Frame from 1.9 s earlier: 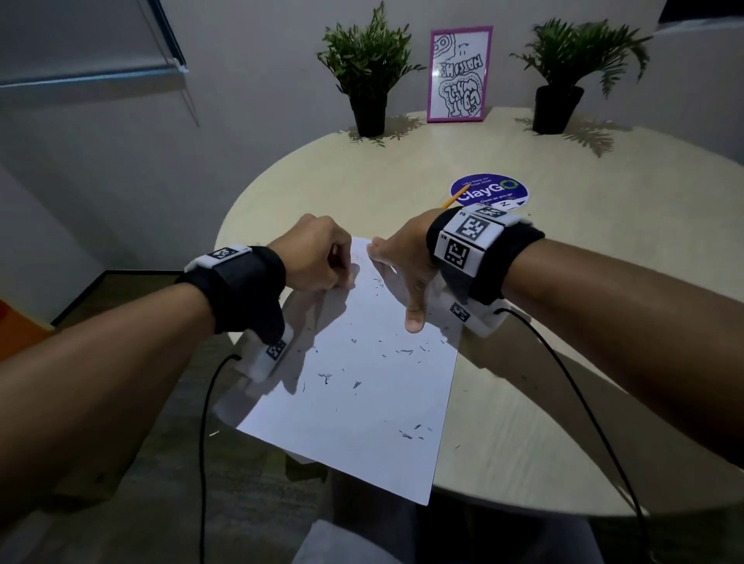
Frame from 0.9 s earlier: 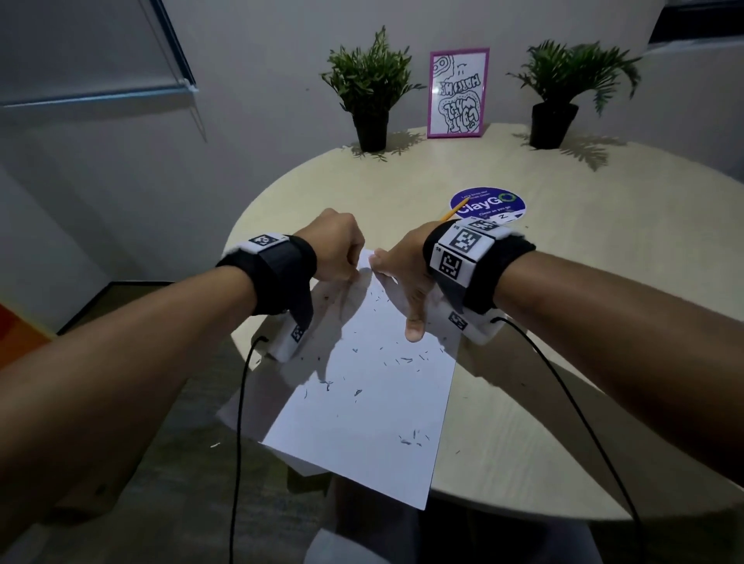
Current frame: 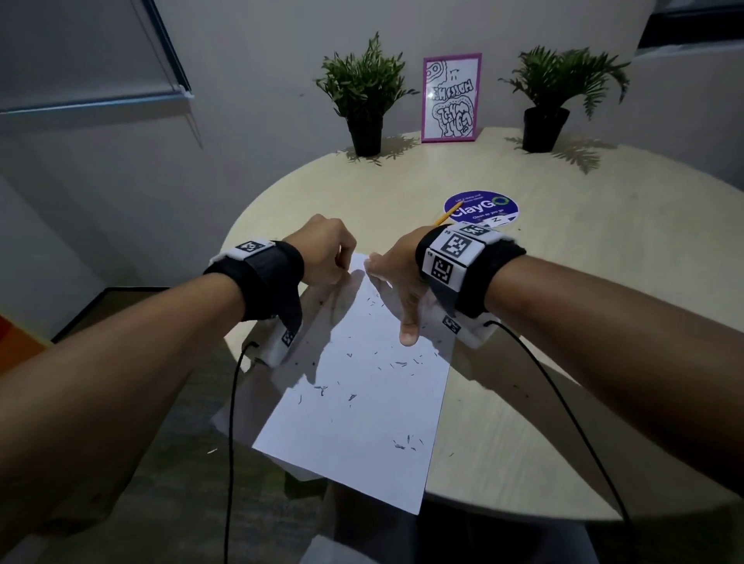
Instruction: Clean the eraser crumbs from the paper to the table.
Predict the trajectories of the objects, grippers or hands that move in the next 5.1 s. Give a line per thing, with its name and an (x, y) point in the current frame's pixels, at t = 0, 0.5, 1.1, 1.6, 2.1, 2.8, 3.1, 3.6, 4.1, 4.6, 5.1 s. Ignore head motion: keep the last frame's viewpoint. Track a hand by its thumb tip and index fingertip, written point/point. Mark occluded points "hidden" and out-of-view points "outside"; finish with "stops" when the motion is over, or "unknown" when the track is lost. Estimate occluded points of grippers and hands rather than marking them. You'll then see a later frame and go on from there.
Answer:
white paper sheet: (360, 376) (361, 375) (360, 375) (357, 374) (358, 376) (359, 375) (393, 380) (406, 382) stops
small eraser: (345, 276) (360, 295) (366, 322) (346, 298) (346, 297) (354, 300) (372, 317) (346, 302) (369, 298) (374, 304) (393, 318)
left hand: (346, 278)/(340, 276) (358, 297)/(355, 295) (368, 320)/(354, 319) (347, 299)/(335, 299) (347, 296)/(336, 297) (352, 301)/(340, 299) (372, 317)/(360, 313) (352, 299)/(339, 294) (375, 305)/(372, 297) (373, 302)/(371, 302) (389, 316)/(377, 315)
right hand: (397, 346)/(385, 285) (402, 344)/(390, 290) (404, 346)/(386, 286) (401, 348)/(392, 291) (398, 350)/(382, 284) (405, 343)/(385, 279) (435, 352)/(387, 275) (420, 371)/(376, 273) (414, 375)/(367, 278) (416, 373)/(376, 274) (420, 377)/(386, 299)

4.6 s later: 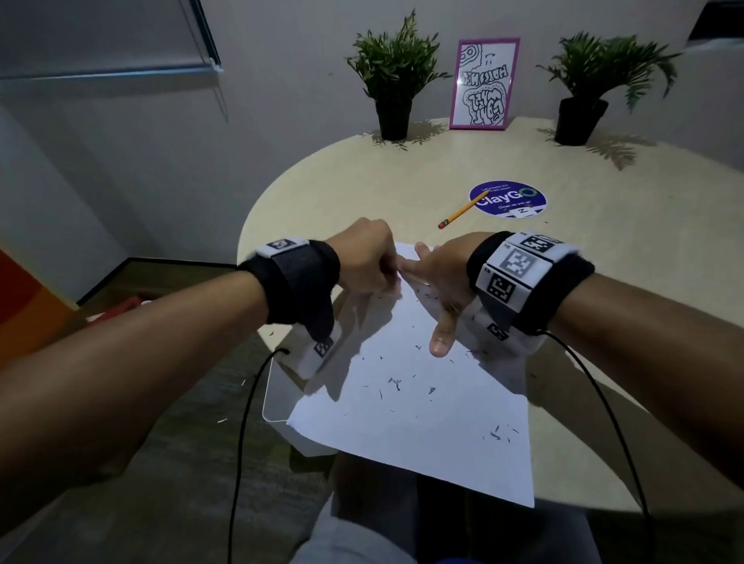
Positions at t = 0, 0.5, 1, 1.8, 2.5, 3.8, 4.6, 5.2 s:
small eraser: (394, 286) (412, 301) (410, 298) (398, 302) (394, 292) (382, 300) (377, 280) (383, 290)
left hand: (393, 284)/(391, 283) (409, 299)/(397, 297) (414, 299)/(402, 294) (395, 295)/(389, 296) (394, 295)/(392, 293) (380, 300)/(380, 295) (379, 278)/(380, 274) (382, 293)/(382, 288)
right hand: (434, 356)/(398, 257) (438, 359)/(406, 283) (439, 350)/(419, 257) (438, 350)/(414, 247) (438, 349)/(416, 246) (436, 349)/(419, 246) (414, 346)/(378, 267) (405, 347)/(410, 268)

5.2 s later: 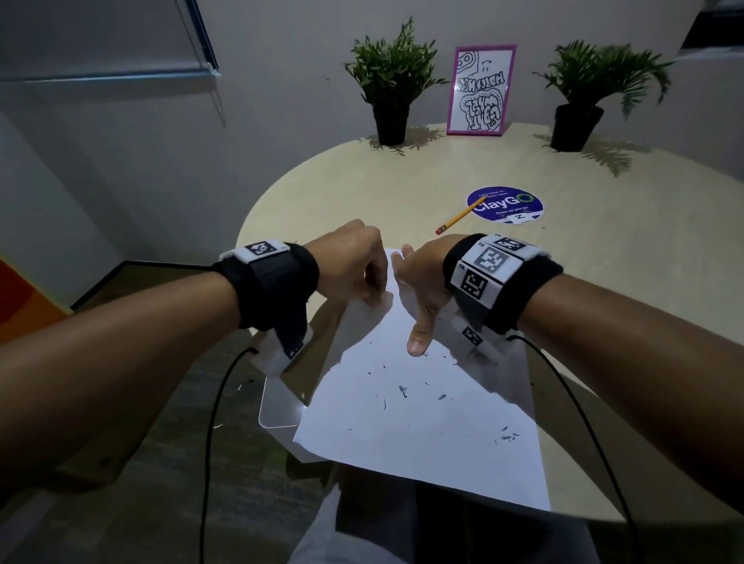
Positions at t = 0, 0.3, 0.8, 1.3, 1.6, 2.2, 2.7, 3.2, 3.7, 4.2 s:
small eraser: (380, 297) (378, 275) (380, 280) (377, 283) (375, 309) (371, 289) (368, 290) (361, 320) (361, 311) (358, 305)
left hand: (379, 300)/(380, 295) (380, 279)/(377, 277) (380, 286)/(379, 283) (377, 285)/(379, 282) (375, 309)/(376, 305) (373, 291)/(372, 288) (368, 292)/(369, 286) (360, 320)/(360, 317) (362, 318)/(361, 310) (357, 309)/(356, 305)
right hand: (403, 356)/(408, 275) (405, 355)/(406, 276) (402, 356)/(407, 278) (404, 352)/(407, 269) (401, 357)/(407, 275) (398, 358)/(409, 283) (394, 360)/(410, 284) (400, 362)/(378, 288) (396, 351)/(372, 256) (394, 352)/(379, 260)

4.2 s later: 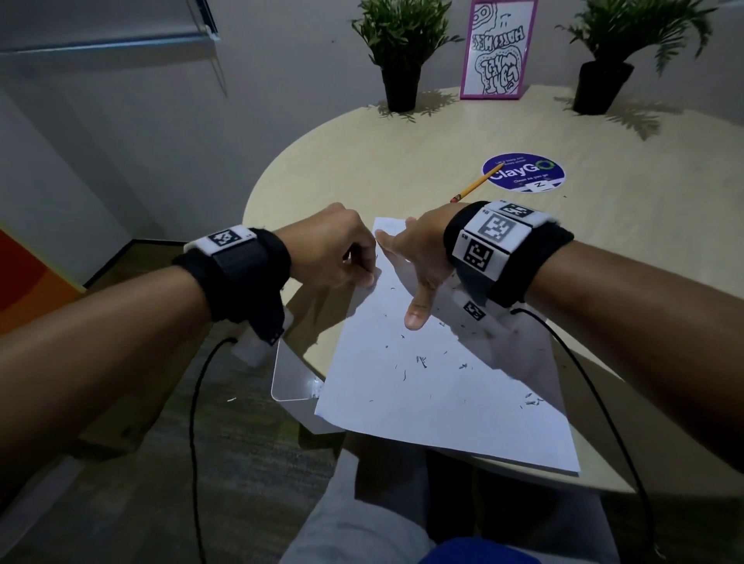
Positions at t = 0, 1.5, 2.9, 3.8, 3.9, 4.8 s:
small eraser: (370, 277) (377, 249) (379, 243) (380, 253) (378, 240) (376, 269)
left hand: (369, 281)/(368, 277) (375, 253)/(375, 249) (379, 246)/(375, 245) (376, 253)/(377, 252) (377, 239)/(375, 237) (374, 271)/(376, 266)
right hand: (408, 324)/(391, 231) (403, 325)/(392, 231) (401, 331)/(391, 238) (399, 323)/(409, 243) stops

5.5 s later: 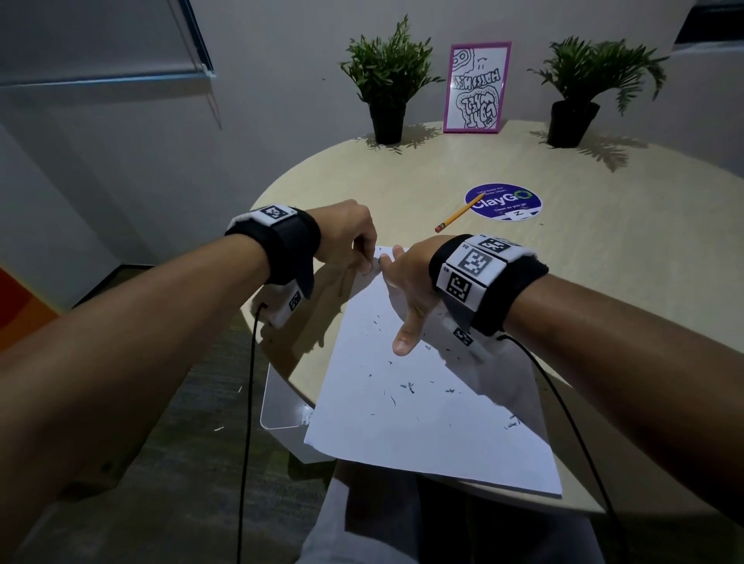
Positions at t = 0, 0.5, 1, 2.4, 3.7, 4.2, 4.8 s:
small eraser: (369, 265) (370, 264) (377, 293) (378, 323) (356, 387) (372, 306) (372, 256)
left hand: (366, 267)/(366, 264) (369, 270)/(369, 267) (375, 294)/(374, 293) (376, 318)/(377, 313) (340, 390)/(346, 391) (369, 308)/(369, 302) (376, 255)/(370, 251)

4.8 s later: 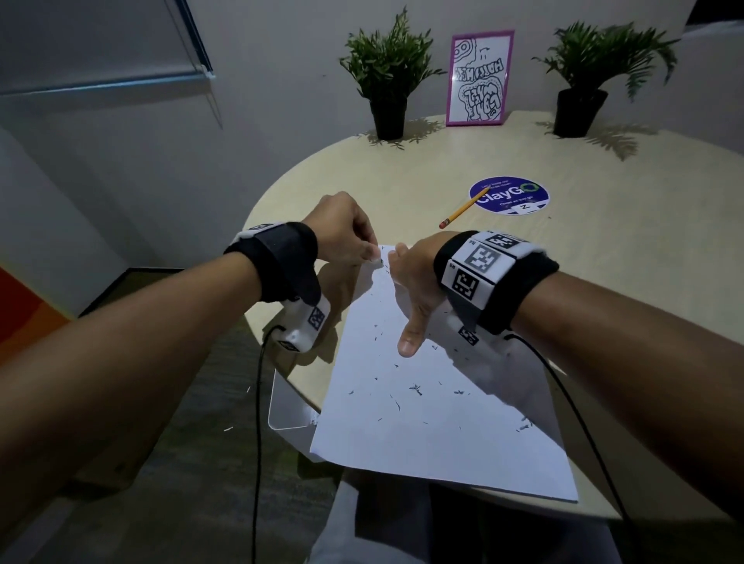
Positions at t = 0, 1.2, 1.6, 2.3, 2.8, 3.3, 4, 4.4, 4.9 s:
white paper sheet: (441, 364) (440, 365) (440, 366) (442, 365) (446, 369) (466, 371) (474, 378) stops
small eraser: (375, 255) (375, 277) (378, 295) (377, 292) (356, 286) (370, 219) (388, 274) (385, 287) (381, 304)
left hand: (380, 254)/(373, 250) (378, 279)/(374, 280) (376, 290)/(375, 289) (376, 288)/(371, 287) (353, 284)/(351, 284) (376, 221)/(358, 219) (389, 336)/(383, 257) stops
right hand: (391, 357)/(400, 273) (387, 357)/(404, 280) (389, 361)/(400, 281) (390, 358)/(398, 273) (403, 367)/(405, 269) (365, 245)/(369, 231) (390, 273)/(384, 274) (384, 287)/(385, 285) (385, 304)/(386, 305)

